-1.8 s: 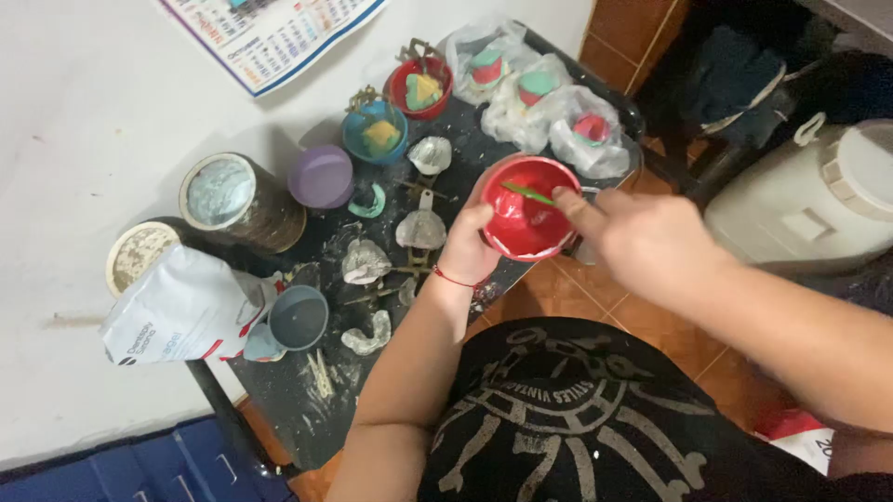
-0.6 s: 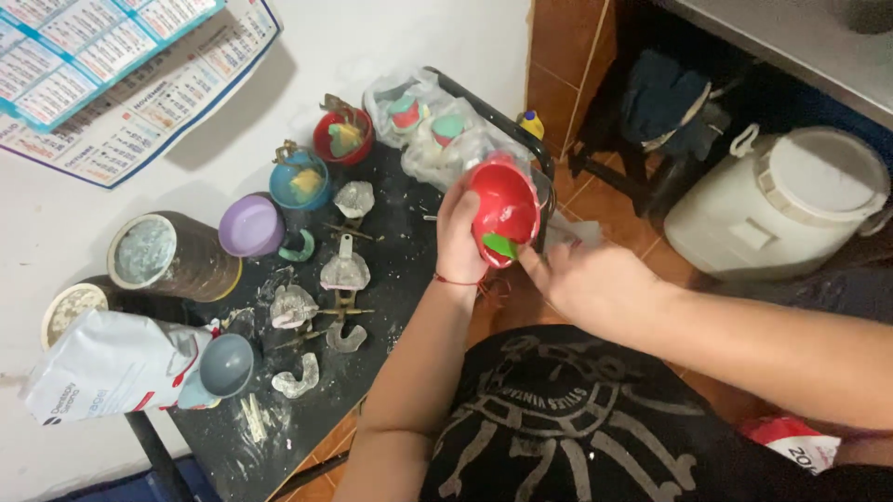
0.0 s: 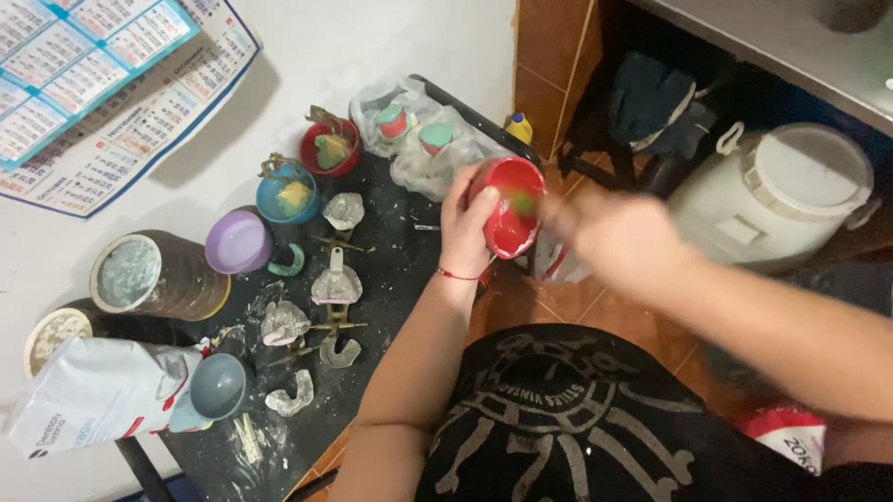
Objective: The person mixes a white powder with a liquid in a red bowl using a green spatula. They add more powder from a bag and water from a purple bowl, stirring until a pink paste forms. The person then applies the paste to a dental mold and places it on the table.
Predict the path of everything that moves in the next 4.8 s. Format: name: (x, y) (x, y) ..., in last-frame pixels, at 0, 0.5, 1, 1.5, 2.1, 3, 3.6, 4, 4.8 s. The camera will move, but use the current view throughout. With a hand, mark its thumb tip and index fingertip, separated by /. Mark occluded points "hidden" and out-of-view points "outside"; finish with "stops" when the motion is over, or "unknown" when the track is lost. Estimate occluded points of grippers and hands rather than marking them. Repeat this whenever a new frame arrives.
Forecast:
red mixing bowl: (508, 205) (527, 191) (510, 186) (519, 205) (524, 234) (511, 210) (487, 203) (489, 247) (567, 222)
green spatula: (526, 205) (575, 150) (518, 248) (575, 222) (572, 251) (541, 253) (620, 211) (582, 217) (598, 216)
left hand: (503, 187)/(491, 161) (528, 197)/(516, 147) (486, 186)/(483, 141) (488, 173)/(514, 165) (500, 193)/(526, 192) (507, 197)/(496, 170) (453, 215)/(473, 192) (448, 252)/(458, 229) (580, 229)/(556, 199)
right hand: (574, 225)/(561, 213) (616, 147)/(583, 128) (549, 278)/(527, 257) (611, 233)/(592, 220) (605, 250)/(585, 235) (554, 284)/(556, 264) (638, 230)/(626, 216) (603, 223)/(605, 219) (636, 213)/(612, 201)

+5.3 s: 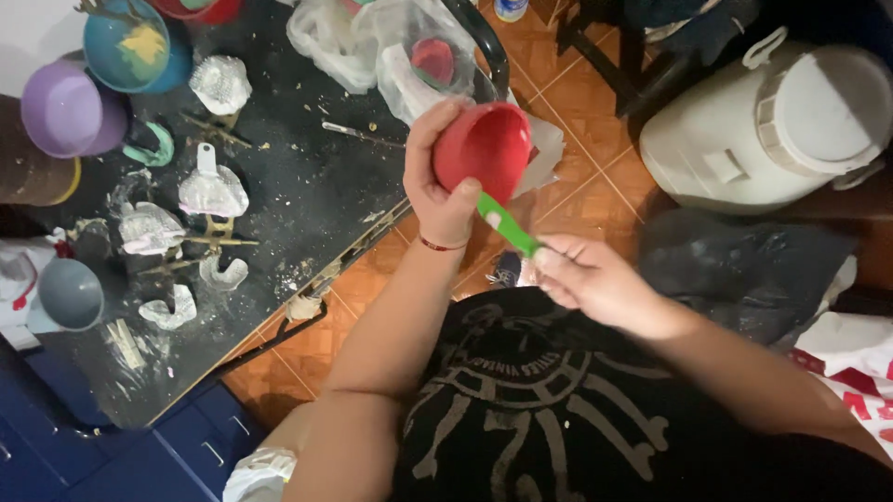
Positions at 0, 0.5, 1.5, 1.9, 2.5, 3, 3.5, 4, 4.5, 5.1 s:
red mixing bowl: (484, 153) (405, 224) (280, 219) (272, 224) (272, 224) (274, 225) (269, 250) stops
green spatula: (511, 229) (543, 144) (328, 167) (325, 175) (277, 196) (303, 191) stops
white plaster dental mold: (220, 84) (220, 84) (220, 84) (220, 84) (220, 84) (220, 84) (198, 86) (161, 91) (177, 191) (160, 201)
green and yellow dental cast on brass articulator: (216, 128) (216, 128) (216, 128) (216, 128) (216, 128) (216, 128) (208, 112) (193, 84) (214, 188) (193, 200)
left hand: (480, 183)/(450, 109) (356, 221)/(375, 184) (293, 245)/(271, 224) (259, 284)/(245, 255) (143, 301)/(170, 321) (216, 191)/(189, 166) (264, 64)/(239, 40) (208, 117)/(149, 38) (190, 271)/(108, 164) (147, 270)/(106, 161)
right hand: (542, 255)/(531, 268) (568, 159)/(565, 153) (349, 177)/(346, 186) (354, 169)/(328, 159) (297, 206)/(320, 211) (286, 211)/(293, 207) (345, 224)/(329, 213) (352, 178)/(340, 146) (279, 217)/(279, 172) (276, 211)/(269, 181)

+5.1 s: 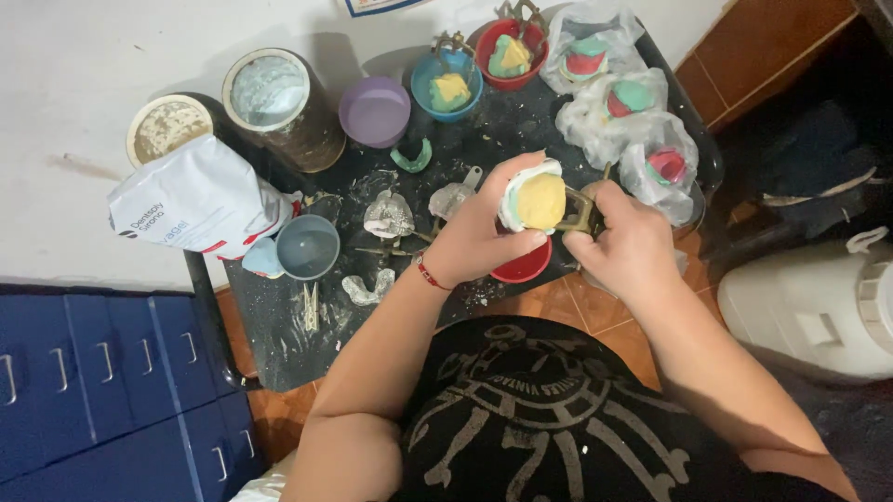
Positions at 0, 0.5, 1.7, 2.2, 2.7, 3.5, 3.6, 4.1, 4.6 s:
white plaster dental mold: (519, 195) (532, 209) (553, 223) (541, 227) (536, 213) (511, 211) (530, 211) (548, 215) (480, 203)
green and yellow dental cast on brass articulator: (546, 202) (555, 218) (558, 248) (552, 246) (553, 222) (621, 220) (670, 200) (721, 191) (584, 168)
left hand: (547, 238)/(539, 156) (529, 228)/(545, 165) (544, 206)/(567, 213) (536, 204)/(554, 215) (570, 274)/(560, 162) (530, 254)/(523, 169) (544, 263)/(540, 163) (540, 268)/(563, 170) (491, 263)/(487, 162)
right hand: (574, 232)/(584, 208) (586, 237)/(590, 212) (604, 231)/(605, 233) (593, 240)/(595, 231) (582, 247)/(595, 231) (621, 237)/(627, 208) (641, 218)/(646, 202) (663, 208)/(628, 210) (581, 191)/(581, 180)

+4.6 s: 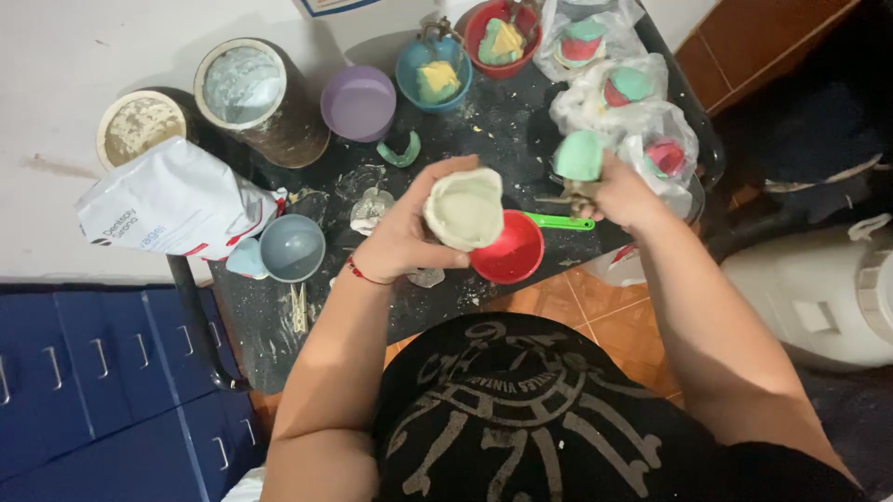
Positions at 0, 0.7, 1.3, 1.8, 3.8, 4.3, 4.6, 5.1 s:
white plaster dental mold: (465, 209) (517, 233) (556, 251) (568, 249) (505, 222) (470, 146) (510, 118) (511, 110)
green and yellow dental cast on brass articulator: (579, 162) (553, 176) stops
left hand: (477, 273)/(472, 167) (505, 290)/(542, 190) (547, 300)/(575, 212) (552, 295)/(589, 207) (516, 271)/(495, 186) (493, 178)/(458, 117) (525, 146)/(497, 101) (531, 161)/(510, 125)
right hand: (575, 186)/(575, 174) (582, 177)/(580, 166) (573, 217)/(575, 216) (622, 208)/(621, 209) (685, 242)/(686, 240) (675, 271)/(674, 265) (671, 266)/(665, 280) (678, 279)/(676, 300)

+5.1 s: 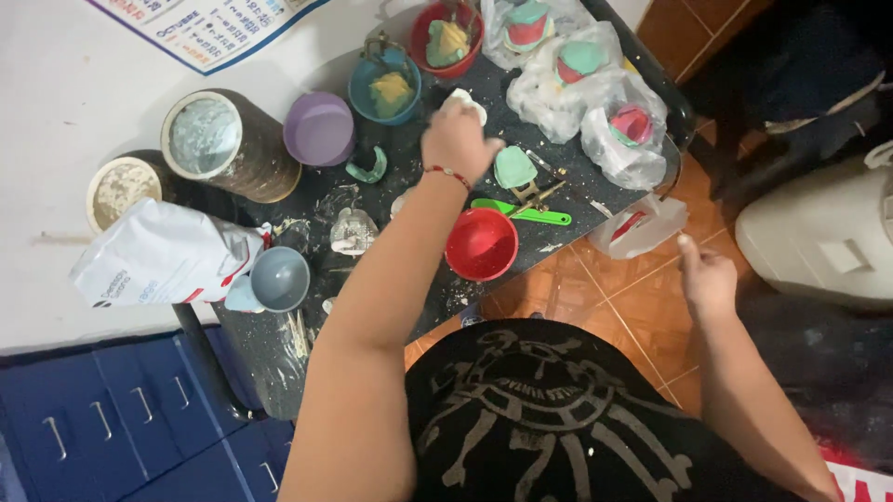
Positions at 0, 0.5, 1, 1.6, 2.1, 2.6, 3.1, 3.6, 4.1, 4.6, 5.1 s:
green and yellow dental cast on brass articulator: (518, 172) (525, 162) (663, 268) (657, 224) (517, 235) (610, 207) outside outside outside outside outside
left hand: (496, 153)/(469, 122) (523, 183)/(506, 147) (621, 276)/(635, 206) (489, 263)/(492, 271) (350, 327)/(354, 325) (450, 295)/(431, 253) (892, 294)/(890, 257) outside outside outside outside
right hand: (674, 244)/(677, 266) (676, 256)/(662, 249) (706, 303)/(668, 251) (673, 261)/(665, 240) (523, 243)/(547, 264) (632, 248)/(618, 215) outside outside outside outside outside

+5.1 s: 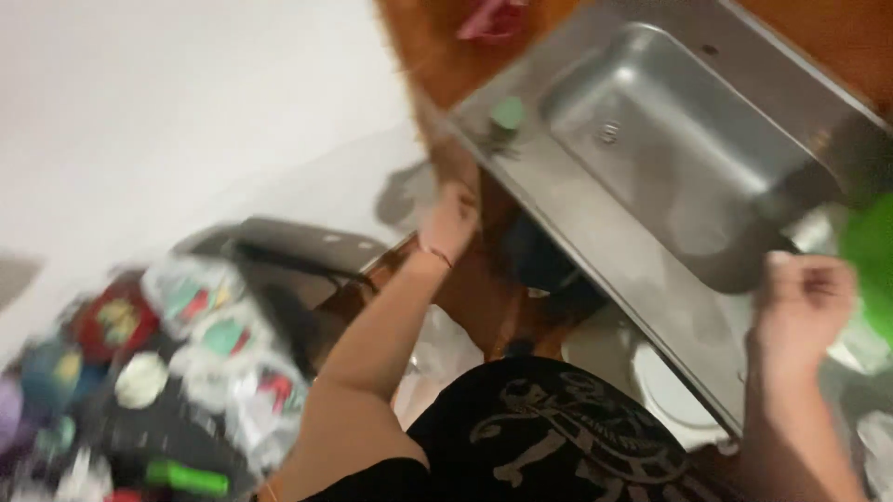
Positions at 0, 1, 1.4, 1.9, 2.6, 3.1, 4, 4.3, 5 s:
green spatula: (187, 478) (187, 478) (187, 478) (187, 478) (186, 453) (187, 470) (187, 470) hidden hidden
white powder bag: outside outside outside outside outside outside outside outside (189, 466)
left hand: (465, 210)/(462, 200) outside outside outside outside outside outside outside outside
right hand: (777, 254)/(794, 269) (469, 416)/(460, 399) outside/(311, 490) outside (193, 471)/(210, 480) outside/(197, 487) outside outside outside/(190, 499)

